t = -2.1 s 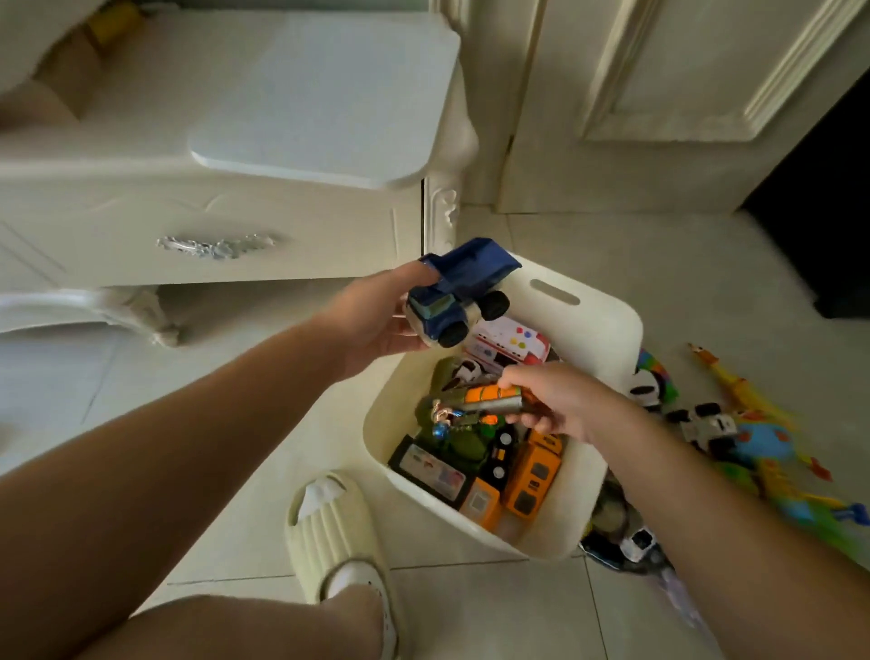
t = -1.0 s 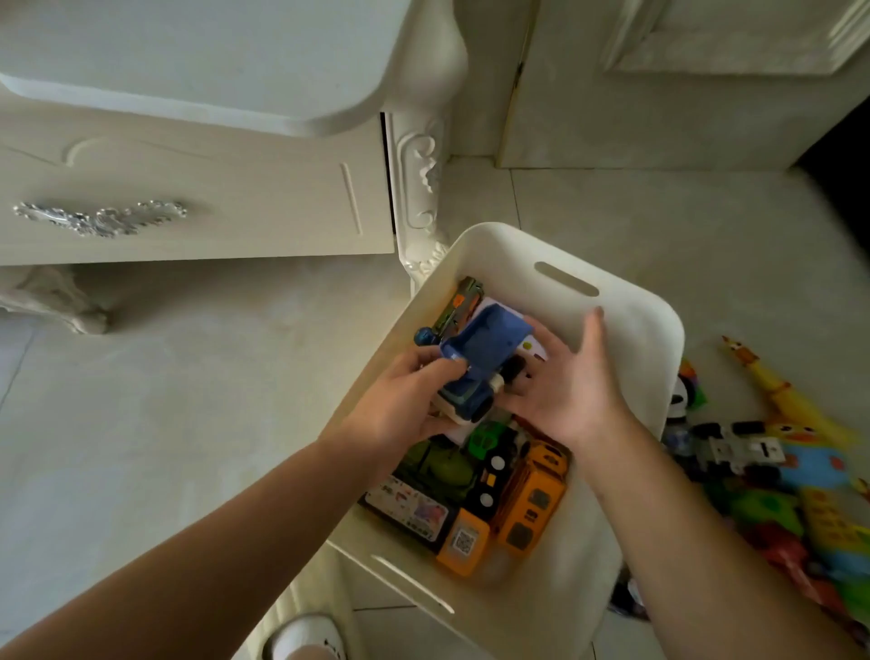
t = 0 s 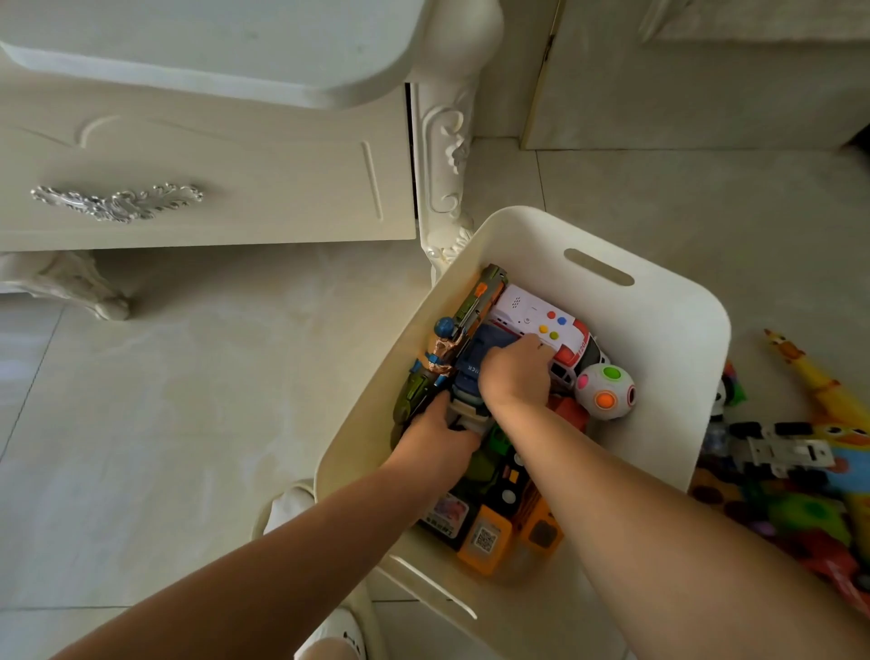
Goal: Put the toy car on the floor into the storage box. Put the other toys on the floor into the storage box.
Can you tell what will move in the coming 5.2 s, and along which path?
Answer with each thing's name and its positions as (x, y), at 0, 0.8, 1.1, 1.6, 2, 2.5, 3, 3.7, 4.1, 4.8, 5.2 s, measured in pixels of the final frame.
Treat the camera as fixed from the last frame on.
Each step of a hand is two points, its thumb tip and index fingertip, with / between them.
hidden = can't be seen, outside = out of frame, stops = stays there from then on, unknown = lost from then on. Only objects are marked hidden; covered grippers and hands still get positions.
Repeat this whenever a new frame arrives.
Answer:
red toy bus: (829, 569) (829, 569) (829, 569) (804, 571) (814, 522) (731, 494) (841, 438) (558, 392) (562, 393) (552, 402) (552, 402)
yellow and white toy construction truck: (782, 453) (782, 453) (782, 453) (782, 453) (782, 453) (782, 440) outside (689, 326) (643, 354) (490, 519) (524, 508)
left hand: (474, 427)/(457, 386) (598, 437)/(599, 417) outside (779, 598)/(753, 551) outside/(857, 535) (798, 504)/(783, 503) outside (584, 385)/(515, 348) (566, 402)/(514, 349) (452, 475)/(483, 441) (524, 522)/(550, 481)
right hand: (502, 348)/(523, 346) (672, 335)/(643, 337) outside (809, 614)/(855, 583) (830, 553)/(826, 541) (796, 447)/(823, 411) outside (703, 317)/(745, 285) (655, 347)/(684, 316) (519, 508)/(480, 485) (571, 510)/(524, 477)

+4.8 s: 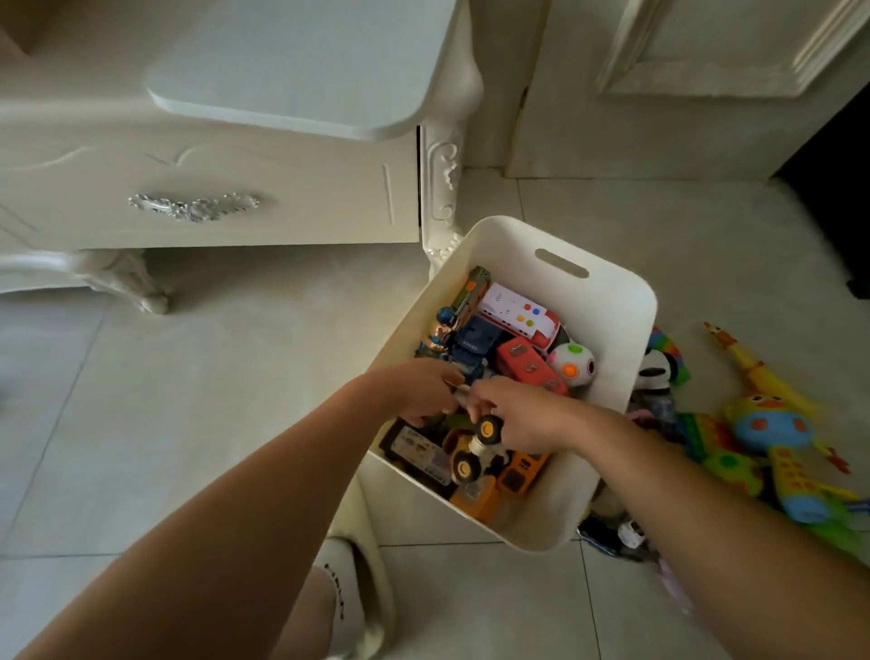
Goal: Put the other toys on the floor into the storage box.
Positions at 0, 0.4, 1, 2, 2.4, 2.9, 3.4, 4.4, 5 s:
yellow and white toy construction truck: (478, 449) (504, 438) (516, 483) (507, 488) stops
pink handheld water game: (610, 434) (610, 434) (610, 434) (610, 434) (610, 434) (616, 435) (614, 438) (561, 290) (419, 261)
green and yellow turtle toy: (586, 494) (586, 494) (586, 494) (586, 494) hidden hidden hidden (551, 362) (398, 321)
brown capybara toy: (648, 449) (648, 449) (648, 449) (648, 449) (648, 449) (636, 443) (632, 455) (616, 341) (394, 420)
left hand: (449, 416)/(473, 396) (504, 442)/(525, 421) (538, 485)/(522, 453) (702, 502)/(704, 464) (619, 489)/(596, 434) (601, 492)/(587, 421) (598, 486)/(592, 435) (531, 320)/(531, 304) (391, 293)/(400, 283)
right hand: (500, 437)/(470, 419) (539, 435)/(503, 407) (596, 387)/(574, 384) (720, 499)/(702, 491) (670, 501)/(690, 470) (635, 453)/(651, 411) (633, 450)/(640, 415) (594, 345)/(639, 277) (407, 400)/(412, 407)

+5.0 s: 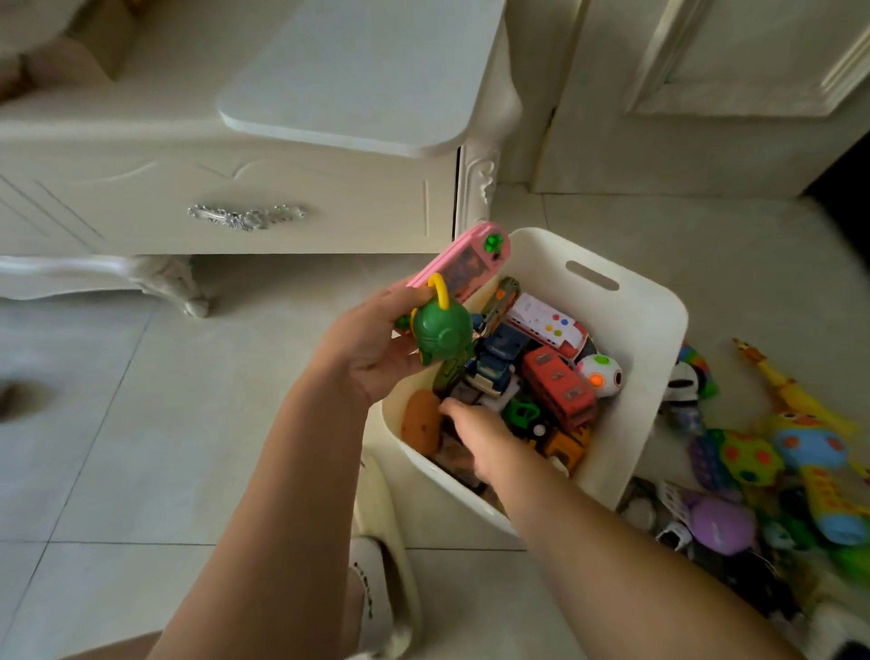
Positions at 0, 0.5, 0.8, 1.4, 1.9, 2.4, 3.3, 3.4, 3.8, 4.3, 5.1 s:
pink handheld water game: (459, 269) (504, 325) (539, 373) (482, 377) (463, 442) stops
green and yellow turtle toy: (440, 325) (486, 374) (484, 378) (469, 417) (497, 413) (520, 438) (521, 445) stops
white and navy bubble gun: (681, 385) (681, 385) (681, 385) (681, 385) (681, 385) (681, 385) (681, 385) (681, 385) (655, 383) (673, 389) (749, 306)
yellow-green spotted ball: (749, 459) (749, 459) (749, 459) (749, 459) (749, 459) (749, 459) (748, 455) (741, 455) (740, 459) (809, 461) (763, 499)
yellow and blue giraffe toy hammer: (812, 452) (812, 452) (812, 452) (812, 452) (812, 452) (812, 452) (812, 452) (812, 452) (812, 452) (833, 457) (819, 467)
left hand: (434, 299)/(441, 290) (480, 349)/(490, 356) (483, 348)/(474, 349) (475, 383)/(464, 376) (496, 379)/(487, 375) (483, 402)/(493, 384) (692, 449)/(678, 423) (684, 442)/(659, 413) (661, 417)/(621, 411) (692, 413)/(658, 412) (766, 361)/(731, 344)
right hand: (439, 404)/(442, 412) (520, 346)/(510, 328) (546, 350)/(550, 354) (506, 351)/(499, 350) (512, 362)/(505, 369) (515, 433)/(536, 426) (736, 462)/(756, 443) (727, 462)/(763, 440) (719, 462)/(745, 449) (815, 422)/(820, 450) (740, 471)/(746, 488)

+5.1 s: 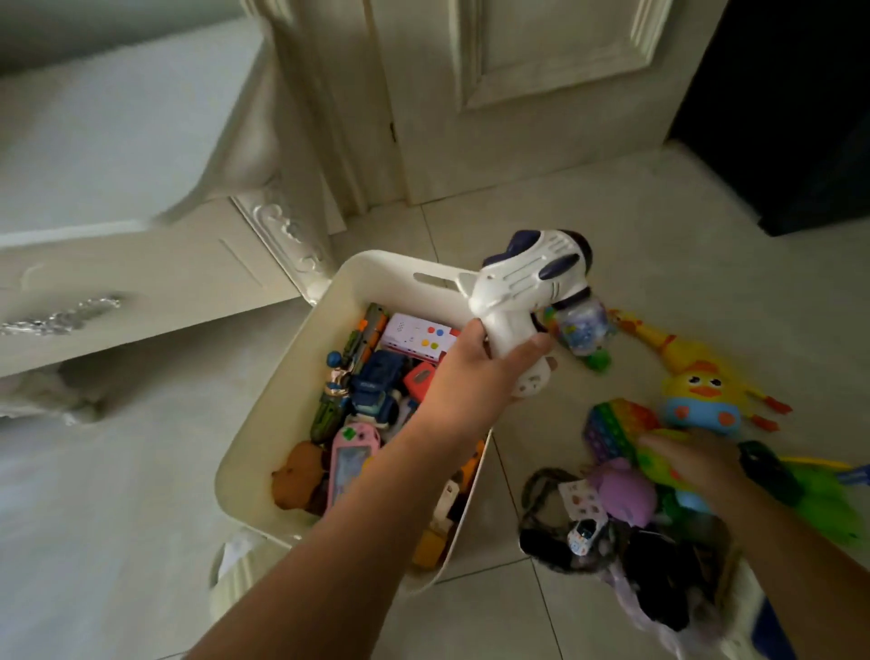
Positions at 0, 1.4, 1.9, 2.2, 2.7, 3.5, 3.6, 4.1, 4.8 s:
white and navy bubble gun: (530, 283) (271, 331) (343, 342) (412, 412) (412, 457) (413, 496) (411, 477) (400, 350) (434, 339)
yellow-green spotted ball: (666, 457) (413, 410) (401, 407) (394, 405) stops
yellow and blue giraffe toy hammer: (700, 412) (200, 510) stops
left hand: (549, 339)/(530, 326) (285, 372)/(284, 359) (356, 388)/(355, 377) (419, 475)/(402, 421) (433, 472)/(417, 459) (409, 489)/(405, 496) (411, 487)/(405, 492) (399, 374)/(418, 376) (454, 391)/(449, 386)
right hand: (635, 436)/(649, 450) (389, 381)/(425, 382) (382, 338)/(388, 342) (423, 359)/(416, 366) (392, 399)/(432, 390) (389, 425)/(404, 402) (401, 406)/(414, 393) (434, 326)/(442, 294) (449, 379)/(416, 359)

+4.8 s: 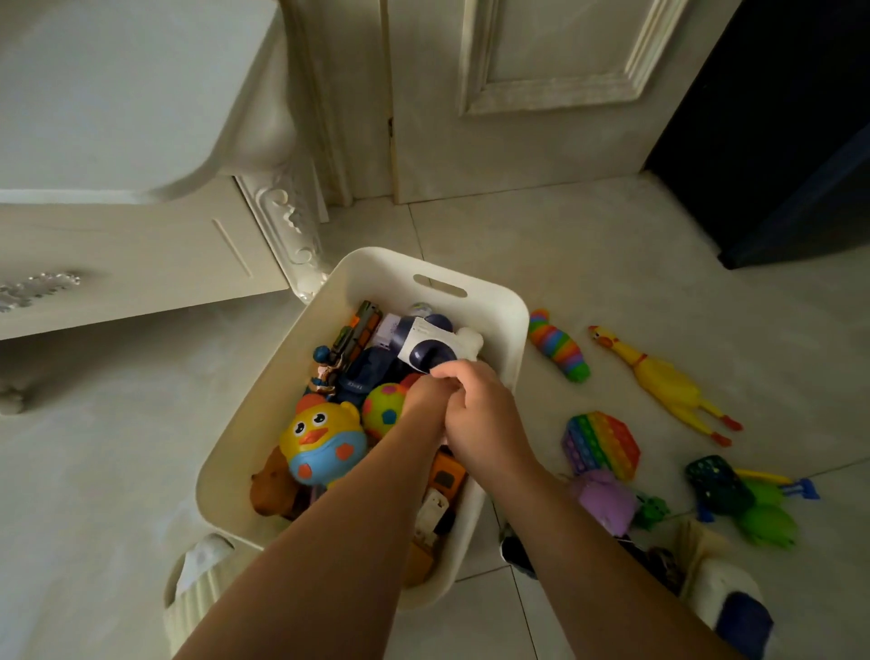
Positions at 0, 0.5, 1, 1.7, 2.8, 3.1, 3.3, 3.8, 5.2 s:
coiled gray rubber snake: (531, 518) (531, 518) (531, 518) (544, 531) (531, 343) (377, 372) (370, 458) (342, 486) (351, 504)
purple squishy toy with tag: (605, 501) (605, 501) (609, 494) (663, 468) (737, 398) (572, 367) (494, 368) (438, 481) (449, 470)
small green dinosaur toy: (651, 512) hidden hidden (658, 512) hidden hidden (492, 435) hidden (404, 509)
left hand: (453, 399)/(445, 393) (591, 413)/(595, 398) (553, 536)/(530, 473) (534, 501)/(525, 508) (489, 269)/(519, 263) (353, 344)/(376, 347) (382, 425)/(392, 436) (339, 450)/(338, 442) (410, 419)/(398, 424)
right hand: (460, 388)/(428, 365) (653, 436)/(645, 427) (580, 513)/(610, 483) (642, 465)/(641, 456) (740, 374)/(750, 346) (558, 342)/(556, 328) (476, 360)/(464, 341) (423, 452)/(426, 412) (482, 422)/(465, 408)

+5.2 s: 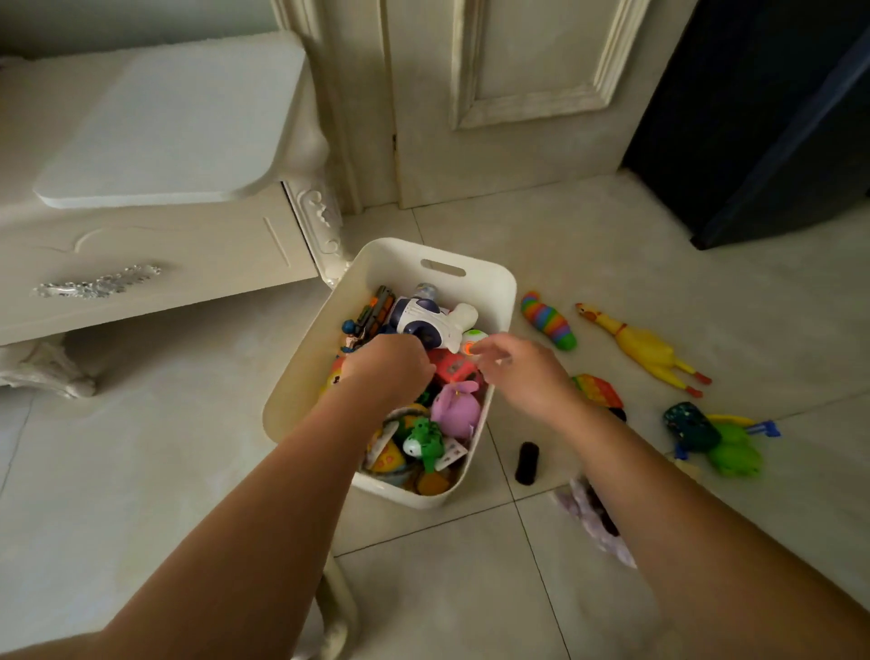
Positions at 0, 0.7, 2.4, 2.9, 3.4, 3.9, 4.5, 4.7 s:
black toy monster truck: (602, 510) (602, 494) (542, 389) (397, 323) (353, 345) (342, 375) (361, 421) (359, 430)
lilac plush rabbit: (594, 524) (581, 510) (576, 422) (447, 368) (438, 404) (390, 458) (401, 459) (399, 460)
left hand: (425, 359)/(415, 368) (552, 481)/(543, 442) (567, 392)/(569, 400) (410, 322)/(413, 334) (368, 363)/(359, 377) (353, 410)/(318, 405) (340, 420)/(357, 387) (337, 424)/(349, 397)
right hand: (480, 358)/(467, 350) (582, 505)/(601, 469) (560, 407)/(549, 400) (425, 360)/(431, 360) (399, 407)/(419, 383) (415, 453)/(397, 434) (421, 441)/(406, 425) (422, 448)/(408, 437)

